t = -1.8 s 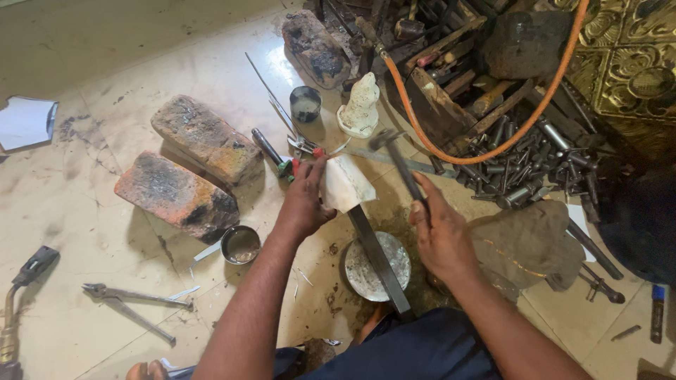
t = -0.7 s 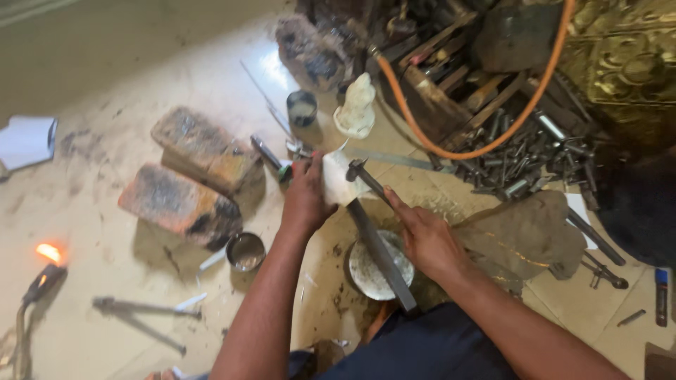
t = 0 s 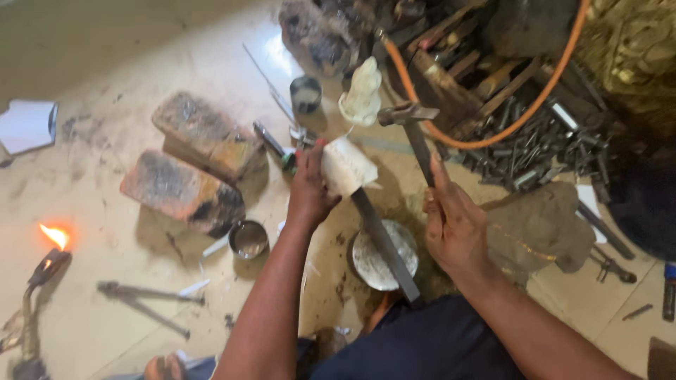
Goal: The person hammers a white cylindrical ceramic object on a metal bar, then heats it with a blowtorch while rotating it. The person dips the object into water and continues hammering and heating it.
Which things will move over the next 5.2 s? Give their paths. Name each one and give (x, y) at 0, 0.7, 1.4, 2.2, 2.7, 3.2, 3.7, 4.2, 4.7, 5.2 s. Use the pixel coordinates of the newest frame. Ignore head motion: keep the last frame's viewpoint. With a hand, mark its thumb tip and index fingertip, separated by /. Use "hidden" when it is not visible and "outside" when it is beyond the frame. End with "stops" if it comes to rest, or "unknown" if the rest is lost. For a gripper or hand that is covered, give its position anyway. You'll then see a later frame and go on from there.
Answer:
silvery white hollow cylinder: (348, 167) (347, 170) (353, 173) (355, 178) (356, 178) (349, 166) (347, 162) (345, 161) (340, 159) (337, 159)
small metal hammer: (419, 148) (382, 175) (397, 160) (394, 162) (415, 150) (419, 157) (384, 189) (441, 148) (402, 158) (391, 174)
left hand: (342, 192)/(323, 141) (342, 200)/(323, 150) (347, 194)/(327, 148) (345, 204)/(328, 154) (346, 202)/(331, 156) (340, 195)/(322, 142) (343, 191)/(326, 140) (339, 185)/(316, 138) (338, 186)/(308, 139) (335, 187)/(307, 138)
right hand: (436, 196)/(435, 158) (420, 220)/(397, 180) (421, 201)/(412, 188) (418, 201)/(405, 184) (425, 193)/(426, 158) (440, 203)/(433, 161) (412, 226)/(398, 184) (445, 193)/(455, 151) (427, 209)/(412, 171) (424, 220)/(407, 182)

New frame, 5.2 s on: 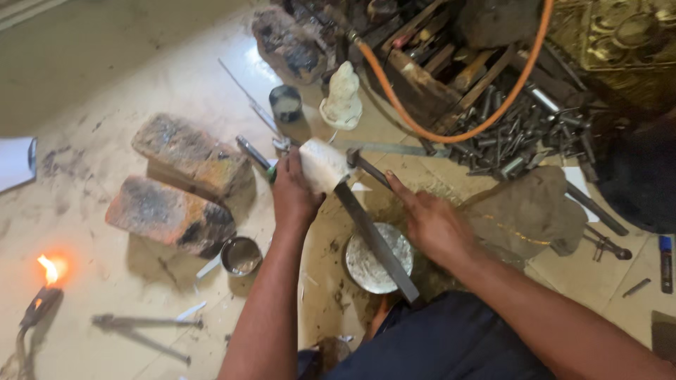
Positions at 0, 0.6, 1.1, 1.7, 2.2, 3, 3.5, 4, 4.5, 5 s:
silvery white hollow cylinder: (324, 166) (324, 168) (321, 166) (324, 168) (322, 167) (322, 164) (313, 153) (349, 185) (355, 189) (355, 190)
small metal hammer: (379, 176) (379, 169) (375, 182) (373, 171) (372, 182) (380, 175) (435, 144) (393, 168) (385, 158) (383, 162)
left hand: (325, 194)/(292, 148) (323, 195)/(293, 151) (323, 193)/(293, 149) (324, 196)/(295, 153) (326, 191)/(297, 148) (324, 192)/(292, 145) (310, 181)/(279, 136) (339, 210)/(319, 162) (352, 213)/(327, 165) (351, 214)/(322, 161)
right hand: (416, 218)/(396, 183) (412, 213)/(393, 172) (408, 222)/(390, 183) (410, 213)/(385, 175) (411, 224)/(390, 186) (416, 217)/(396, 177) (435, 175)/(440, 149) (407, 196)/(404, 160) (408, 196)/(401, 163) (414, 209)/(396, 177)

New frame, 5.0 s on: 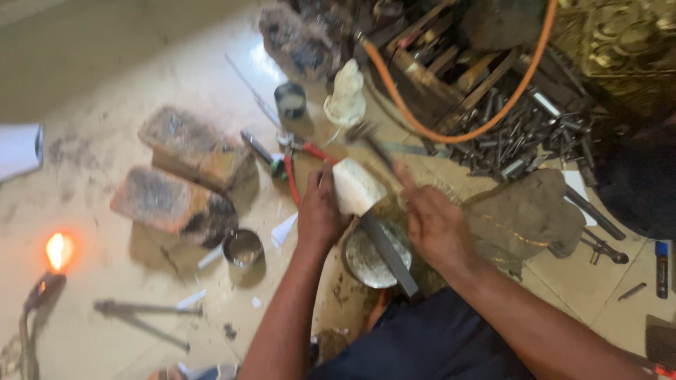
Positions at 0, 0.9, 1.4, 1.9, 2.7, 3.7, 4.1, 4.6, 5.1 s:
small metal hammer: (386, 159) (406, 150) (399, 149) (369, 174) (366, 179) (412, 147) (369, 177) (377, 170) (417, 142)
left hand: (352, 211)/(325, 157) (341, 206)/(320, 155) (348, 216)/(326, 162) (347, 215)/(329, 162) (347, 202)/(303, 145) (342, 203)/(322, 154) (343, 206)/(320, 156) stops
right hand: (415, 206)/(398, 174) (416, 186)/(421, 154) (418, 198)/(410, 166) (407, 218)/(383, 177) (404, 220)/(379, 181) (426, 183)/(427, 153) (402, 221)/(388, 186) (407, 210)/(387, 175) (426, 186)/(431, 147)

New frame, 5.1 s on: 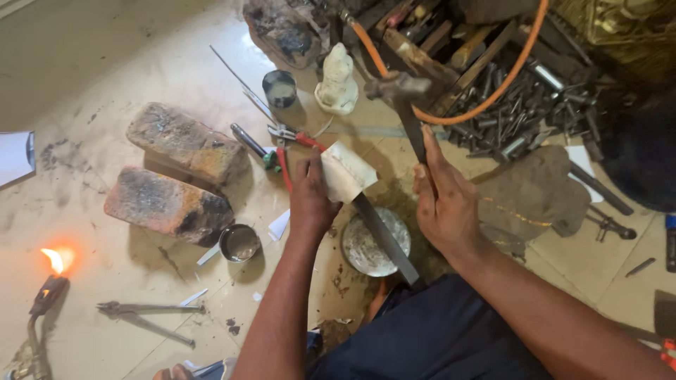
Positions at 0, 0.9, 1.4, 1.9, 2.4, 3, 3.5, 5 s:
small metal hammer: (412, 127) (392, 156) (417, 122) (383, 143) (371, 164) (422, 116) (360, 151) (407, 135)
left hand: (339, 204)/(314, 149) (333, 192)/(317, 143) (338, 199)/(316, 147) (342, 199)/(314, 147) (343, 195)/(316, 142) (338, 196)/(312, 139) (339, 200)/(313, 142) (339, 187)/(312, 134)
right hand: (423, 171)/(426, 131) (412, 185)/(396, 153) (422, 169)/(431, 128) (409, 191)/(393, 148) (409, 208)/(386, 168) (422, 173)/(415, 132) (399, 194)/(377, 149) (421, 183)/(411, 147)

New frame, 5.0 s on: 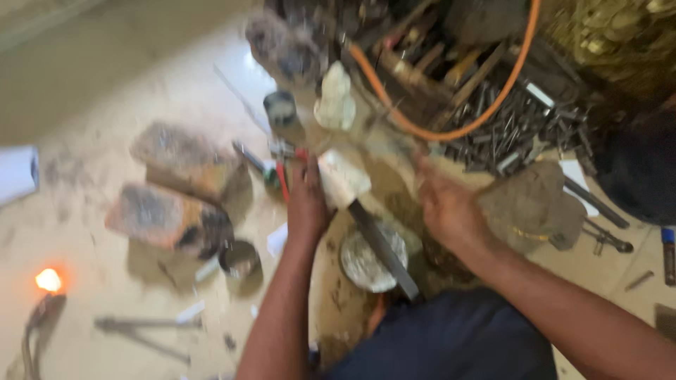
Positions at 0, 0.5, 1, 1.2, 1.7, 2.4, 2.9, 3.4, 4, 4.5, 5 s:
silvery white hollow cylinder: (343, 178) (346, 184) (345, 185) (346, 184) (347, 187) (344, 179) (342, 178) (340, 176) (337, 174) (334, 173) (331, 170)
small metal hammer: (404, 150) (386, 169) (374, 182) (404, 142) (386, 142) (372, 172) (413, 141) (395, 158) (391, 153) (378, 179) (374, 174)
right hand: (418, 197)/(407, 162) (415, 201)/(402, 162) (409, 208)/(385, 168) (413, 176)/(410, 135) (409, 196)/(399, 151) (412, 205)/(400, 167) (417, 189)/(411, 159) (415, 198)/(406, 158) (415, 201)/(402, 161) (406, 207)/(392, 171) (415, 206)/(401, 168)

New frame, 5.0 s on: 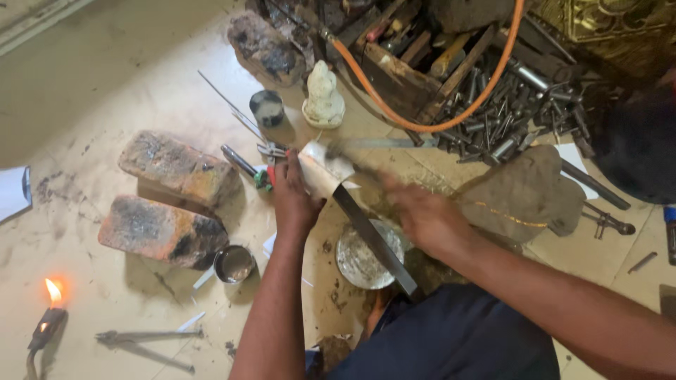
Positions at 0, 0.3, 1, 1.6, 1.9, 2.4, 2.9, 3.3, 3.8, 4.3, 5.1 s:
silvery white hollow cylinder: (324, 170) (319, 169) (318, 169) (261, 136) (275, 237) outside (344, 328) (311, 307) (301, 322) (224, 193) (292, 153)
small metal hammer: (365, 172) (361, 180) (372, 163) (471, 230) (463, 222) (466, 248) (466, 248) (466, 248) (466, 248) (466, 248) (514, 223)
left hand: (325, 197)/(290, 147) (322, 198)/(287, 148) (323, 191)/(285, 142) (258, 166)/(223, 108) (265, 276)/(213, 183) outside/(238, 364) outside/(228, 314) (292, 342)/(277, 304) (282, 339)/(248, 280) (227, 208)/(209, 178) (294, 159)/(248, 140)
right hand: (410, 202)/(393, 164) (400, 199)/(382, 170) (402, 204)/(386, 168) (483, 235)/(484, 226) (476, 215)/(480, 188) outside/(318, 293) outside/(374, 258) (342, 361)/(345, 292) (326, 347)/(323, 274) (489, 276)/(496, 271) (515, 242)/(520, 233)

